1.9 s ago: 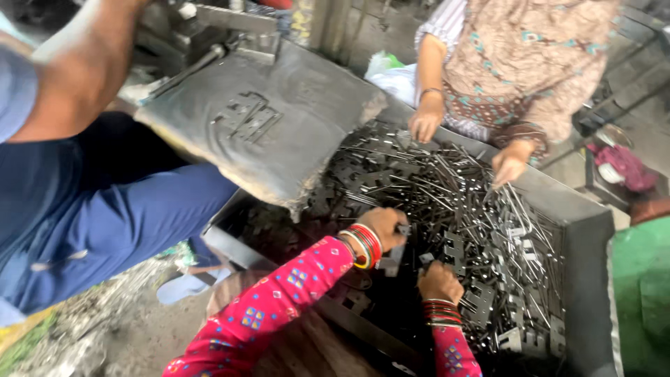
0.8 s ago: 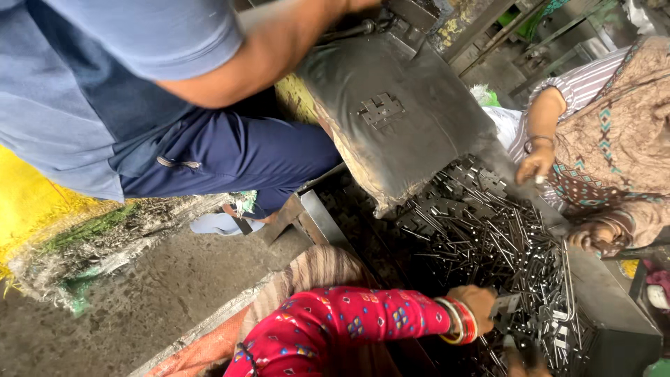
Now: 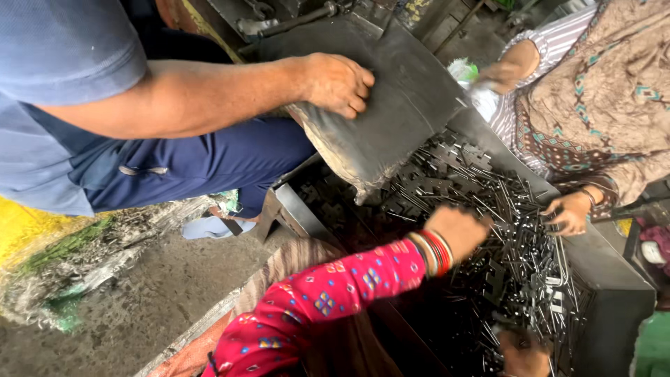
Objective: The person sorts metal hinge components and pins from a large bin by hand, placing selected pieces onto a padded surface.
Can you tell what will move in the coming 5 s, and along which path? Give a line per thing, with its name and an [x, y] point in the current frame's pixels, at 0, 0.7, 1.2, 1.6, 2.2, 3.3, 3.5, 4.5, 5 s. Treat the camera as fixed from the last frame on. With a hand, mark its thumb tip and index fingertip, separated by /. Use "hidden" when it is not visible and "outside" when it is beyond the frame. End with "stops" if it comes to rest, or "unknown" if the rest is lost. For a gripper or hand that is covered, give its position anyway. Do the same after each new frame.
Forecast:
notched steel hinge leaf: [463, 255] [376, 114] [376, 114] [376, 114] [376, 114] hidden hidden hidden hidden
notched steel hinge leaf: hidden hidden hidden [418, 211] [474, 235] [397, 128] [385, 112] stops
notched steel hinge leaf: hidden [506, 326] [550, 344] [420, 256] [505, 341] [409, 148] [396, 123] stops
notched steel hinge leaf: hidden hidden hidden hidden hidden hidden hidden [417, 245] [448, 230]
notched steel hinge leaf: hidden hidden hidden hidden hidden [519, 338] [530, 338] [448, 293] [506, 351]
left hand: [470, 234]/[479, 222] [426, 209]/[429, 204] [390, 212]/[387, 213] [423, 215]/[413, 204] [463, 238]/[467, 230] [412, 139]/[414, 114] [446, 215]/[440, 206] [423, 238]/[416, 230] [458, 214]/[454, 218]
right hand: [502, 328]/[509, 328] [490, 342]/[507, 335] [519, 338]/[514, 327] [416, 262]/[428, 256] [507, 329]/[498, 319] [538, 349]/[533, 344] [555, 364]/[568, 357] [455, 313]/[457, 297] [531, 347]/[527, 338]

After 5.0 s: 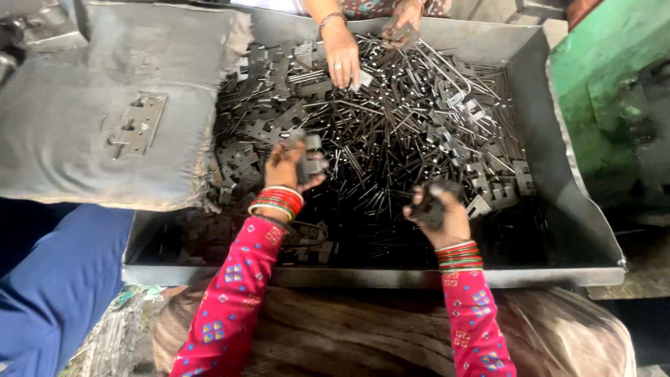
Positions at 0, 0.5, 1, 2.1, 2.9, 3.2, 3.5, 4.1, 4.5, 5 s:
notched steel hinge leaf: [308, 159] [374, 172] [139, 109] hidden hidden hidden hidden hidden hidden hidden
notched steel hinge leaf: [429, 207] [378, 181] [142, 106] hidden hidden hidden hidden hidden hidden hidden
notched steel hinge leaf: hidden hidden hidden hidden [332, 172] [369, 187] [344, 142] [220, 128] [132, 118] [132, 118]
notched steel hinge leaf: hidden hidden [502, 190] [383, 202] [438, 216] [397, 213] [348, 143] [235, 130] [151, 121] [151, 121]
notched steel hinge leaf: hidden hidden hidden hidden hidden hidden hidden hidden [461, 210] [493, 216]
left hand: [299, 140]/[304, 142] [365, 179]/[368, 168] [138, 126]/[136, 115] [305, 210]/[302, 210] [319, 171]/[316, 157] [376, 196]/[372, 188] [320, 170]/[325, 161] [198, 123]/[189, 121] [313, 192]/[312, 192] [306, 219]/[303, 211]
right hand: [443, 187]/[436, 182] [438, 190]/[444, 180] [477, 201]/[494, 205] [372, 205]/[382, 203] [436, 195]/[426, 192] [402, 200]/[394, 196] [421, 209]/[420, 197] [469, 237]/[481, 226] [465, 213]/[455, 203] [478, 210]/[469, 199]

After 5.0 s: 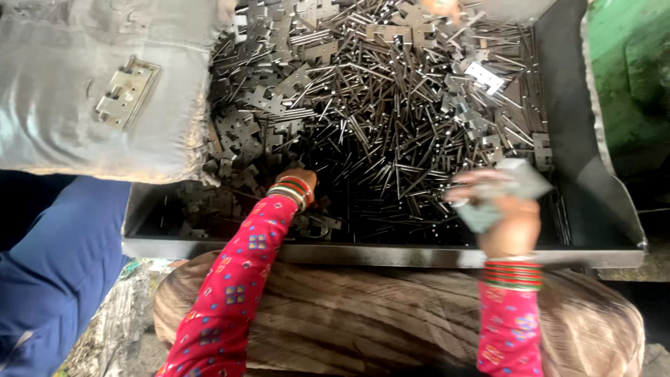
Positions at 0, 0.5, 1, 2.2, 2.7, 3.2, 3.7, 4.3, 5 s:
notched steel hinge leaf: hidden [329, 181] [302, 121] [251, 61] [181, 78] [119, 93] hidden hidden hidden
notched steel hinge leaf: [502, 194] [353, 211] [441, 191] [257, 62] [192, 80] [134, 96] hidden hidden hidden
notched steel hinge leaf: hidden hidden hidden hidden hidden hidden [338, 180] [343, 140] [365, 162]
notched steel hinge leaf: hidden hidden hidden hidden hidden [524, 182] [392, 186] [439, 208] [368, 165]
left hand: [307, 196]/[304, 188] [332, 164]/[325, 163] [301, 109]/[303, 102] [242, 101]/[236, 84] [174, 92]/[174, 85] [322, 201]/[323, 202] [341, 187]/[334, 170] [337, 144]/[340, 128] [359, 168]/[361, 151]
right hand: [486, 189]/[477, 176] [363, 227]/[362, 207] [459, 169]/[444, 170] [469, 195]/[485, 191] [464, 200]/[477, 197] [561, 188]/[562, 187] [393, 196]/[392, 187] [453, 184]/[424, 183] [514, 206]/[522, 204]

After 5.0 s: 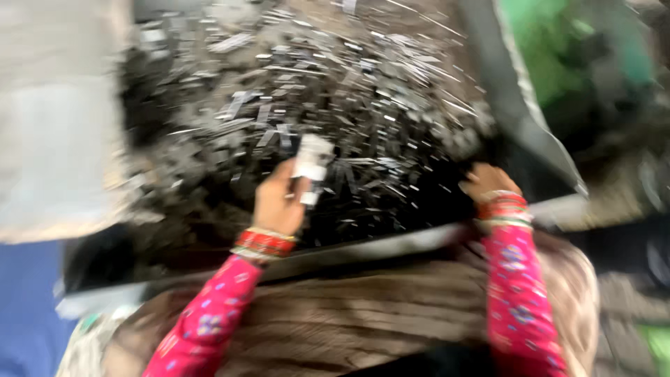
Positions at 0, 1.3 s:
notched steel hinge leaf: [312, 168] [8, 143]
notched steel hinge leaf: [316, 171] [34, 141]
left hand: [303, 177]/[302, 160] [289, 218]/[291, 218]
right hand: [464, 183]/[470, 180] [460, 181]/[456, 158]

